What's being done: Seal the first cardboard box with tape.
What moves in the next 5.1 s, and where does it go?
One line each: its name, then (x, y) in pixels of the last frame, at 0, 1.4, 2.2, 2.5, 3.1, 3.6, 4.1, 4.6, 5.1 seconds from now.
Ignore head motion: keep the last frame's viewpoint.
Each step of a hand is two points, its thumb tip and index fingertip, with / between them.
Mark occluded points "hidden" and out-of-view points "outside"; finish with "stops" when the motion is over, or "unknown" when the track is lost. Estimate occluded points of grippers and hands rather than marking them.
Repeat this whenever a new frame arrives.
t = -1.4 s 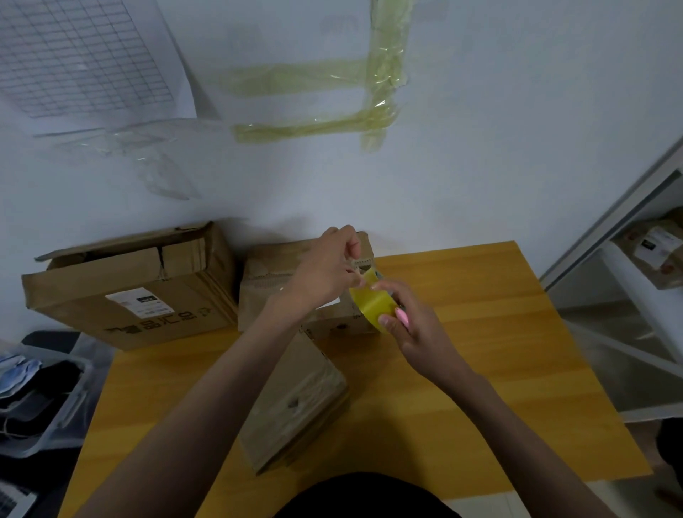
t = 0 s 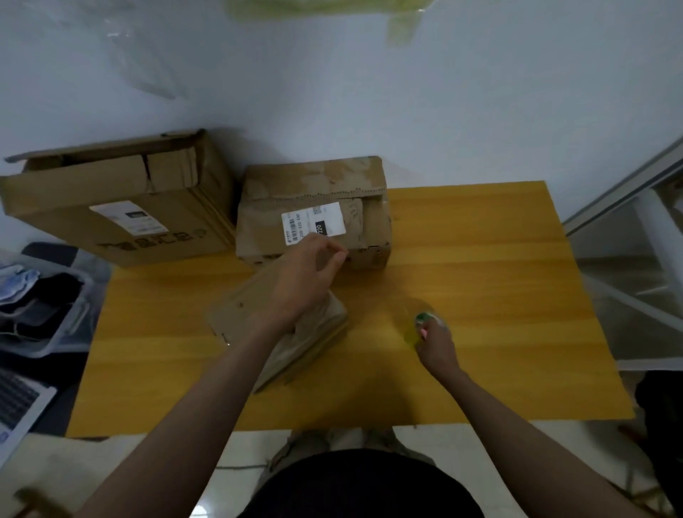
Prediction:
small closed cardboard box: (277, 326) (292, 297) (277, 301) (281, 306) (242, 297) (231, 290) (242, 284) (260, 290) (250, 289)
small pink cutter: (424, 333) hidden hidden hidden hidden (359, 326) stops
left hand: (344, 252)/(345, 252) (303, 263)/(308, 238) (220, 278)/(246, 275) (243, 305)/(267, 300) (234, 301)/(211, 292) (222, 287)/(202, 268) (224, 282)/(211, 261) (228, 273)/(219, 256) (227, 299)/(242, 301)
right hand: (429, 340)/(422, 334) (325, 269)/(346, 237) (346, 264)/(337, 259) (336, 287)/(326, 287) (315, 270)/(328, 252) (257, 267)/(272, 237) (313, 275)/(332, 249) (349, 284)/(358, 282) (314, 250)/(309, 232)

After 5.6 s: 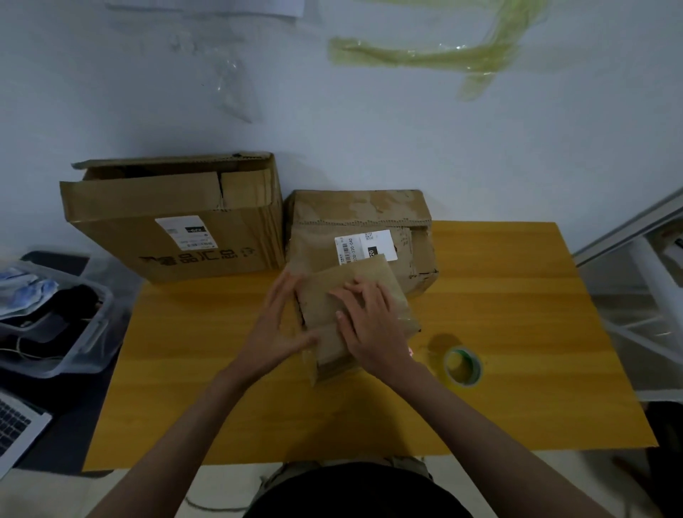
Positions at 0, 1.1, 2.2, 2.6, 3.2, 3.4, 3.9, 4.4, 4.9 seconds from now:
small closed cardboard box: (350, 315) (295, 325) (317, 324) (363, 300) (499, 266) (495, 259) (482, 254) (485, 255) (494, 241)
left hand: (325, 333)/(304, 272) (286, 380)/(268, 280) (281, 253)/(276, 261) (352, 253)/(316, 222) (541, 290)/(478, 236) (519, 264)/(474, 242) (478, 262)/(446, 249) (536, 274)/(515, 243) (517, 269)/(510, 258)
right hand: (341, 310)/(337, 291) (325, 284)/(323, 260) (380, 311)/(369, 318) (406, 334)/(393, 338) (548, 302)/(527, 302) (555, 286)/(531, 289) (544, 271)/(541, 276) (545, 273)/(516, 278) (534, 265)/(536, 274)

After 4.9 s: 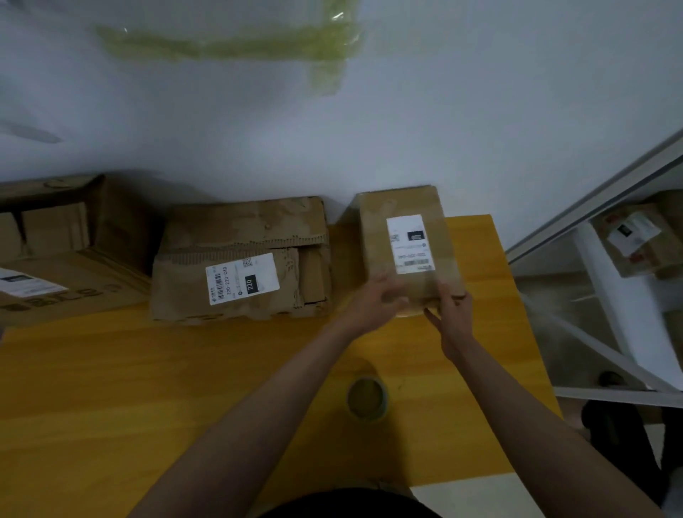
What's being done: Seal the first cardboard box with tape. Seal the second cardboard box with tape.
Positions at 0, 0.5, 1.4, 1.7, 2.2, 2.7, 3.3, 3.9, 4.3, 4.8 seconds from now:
wide cardboard box with torn flap: (242, 261) (242, 261) (238, 295) (240, 316) stops
yellowish tape roll: (367, 397) (367, 397) (367, 397) (367, 397) (367, 397) (367, 396) (357, 375) (271, 306) (283, 300) (284, 323)
small pink cutter: (303, 384) (303, 384) (303, 384) (303, 384) (303, 384) (308, 386) (308, 393) (308, 400) stops
left hand: (407, 296)/(406, 280) (193, 281)/(174, 272) (163, 358)/(143, 337) (159, 388)/(131, 365) (289, 425)/(302, 406) (298, 416)/(316, 389) (334, 379)/(338, 401) (263, 305)/(255, 289) (258, 289)/(257, 284) (255, 314)/(257, 312)
right hand: (440, 282)/(449, 287) (345, 285)/(352, 275) (300, 357)/(317, 324) (313, 387)/(324, 349) (346, 417)/(344, 401) (375, 443)/(366, 422) (360, 405)/(369, 384) (255, 361)/(272, 351) (277, 343)/(276, 342) (276, 362)/(282, 359)

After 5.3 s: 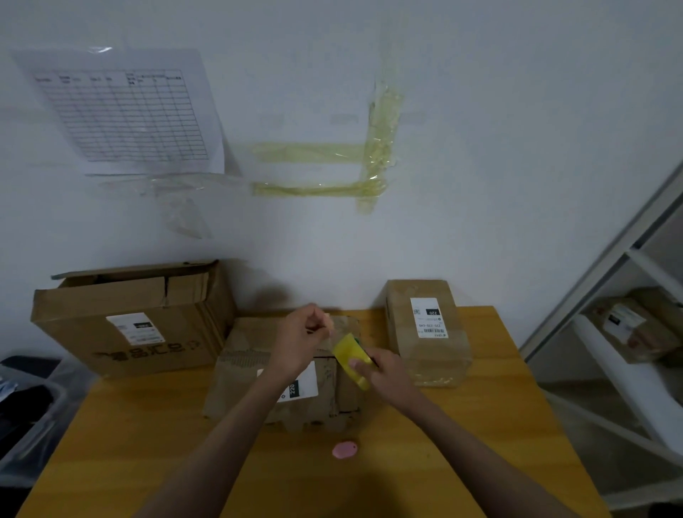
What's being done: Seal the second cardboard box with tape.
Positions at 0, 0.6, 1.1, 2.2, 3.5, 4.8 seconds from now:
yellowish tape roll: (353, 360) (326, 374) (317, 403) (330, 420) (336, 430) (336, 431)
small pink cutter: (345, 450) (345, 450) (345, 450) hidden hidden (338, 395)
left hand: (327, 330)/(326, 329) (301, 333)/(296, 327) (301, 334)/(300, 332) (332, 354)/(337, 355) (341, 432)/(328, 433) (341, 432)/(349, 435)
right hand: (348, 358)/(354, 370) (322, 374)/(313, 373) (315, 385)/(307, 402) (332, 406)/(320, 443) (357, 429)/(341, 441) (331, 401)/(334, 398)

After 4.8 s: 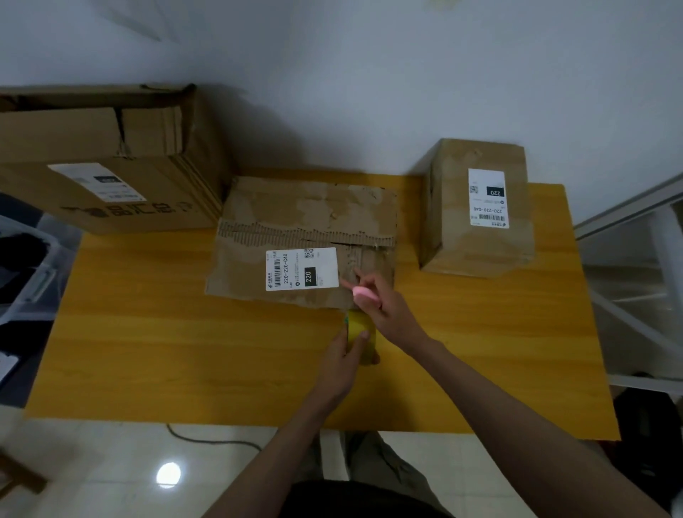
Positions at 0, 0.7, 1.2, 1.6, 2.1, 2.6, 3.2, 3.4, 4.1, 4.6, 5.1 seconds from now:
yellowish tape roll: (361, 335) (362, 340) (357, 357) (353, 358) (353, 351) (352, 349) (351, 350) (352, 351) (353, 351) (372, 360) (387, 354)
small pink cutter: (365, 295) (366, 297) (391, 290) (384, 314) (378, 321) (360, 316) (360, 317) (360, 319) (373, 323) (400, 371) (413, 371)
left hand: (364, 329)/(372, 331) (366, 327)/(372, 331) (358, 344)/(367, 354) (354, 334)/(365, 351) (354, 332)/(365, 342) (351, 324)/(364, 337) (352, 323)/(364, 338) (352, 324)/(365, 339) (353, 329)/(365, 344) (370, 355)/(371, 376) (381, 358)/(382, 326)
right hand: (355, 296)/(359, 292) (358, 294)/(365, 294) (381, 285)/(373, 281) (385, 315)/(368, 301) (371, 324)/(368, 318) (355, 319)/(354, 316) (359, 318)/(356, 317) (359, 319)/(356, 319) (373, 320)/(374, 319) (372, 374)/(392, 380) (379, 369)/(397, 374)

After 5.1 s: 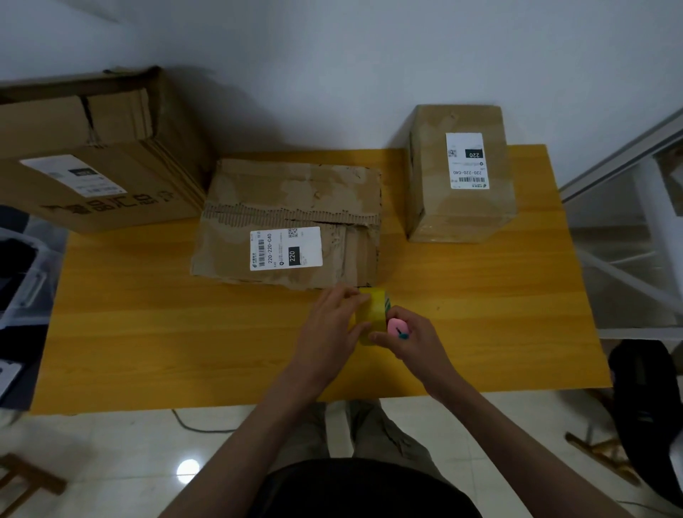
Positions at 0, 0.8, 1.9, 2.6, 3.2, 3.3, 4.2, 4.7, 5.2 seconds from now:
yellowish tape roll: (371, 315) (382, 287) (436, 312) (417, 312) (417, 312) (417, 312) (429, 315) (400, 266) (357, 267)
small pink cutter: (398, 329) (408, 298) (427, 325) (415, 271) (397, 276) (400, 272) (395, 263) hidden hidden
left hand: (369, 323)/(368, 292) (373, 283)/(374, 287) (360, 269)/(343, 231) (339, 288)/(359, 271) (343, 306)/(358, 262) (348, 309)/(357, 260) (374, 281)/(360, 241) (383, 247)/(389, 234) (330, 267)/(337, 256)
right hand: (368, 333)/(384, 336) (380, 292)/(387, 298) (414, 330)/(422, 328) (407, 271)/(414, 273) (399, 279)/(401, 274) (401, 277)/(395, 272) (432, 340)/(426, 329) (401, 298)/(407, 295) (371, 303)/(374, 292)

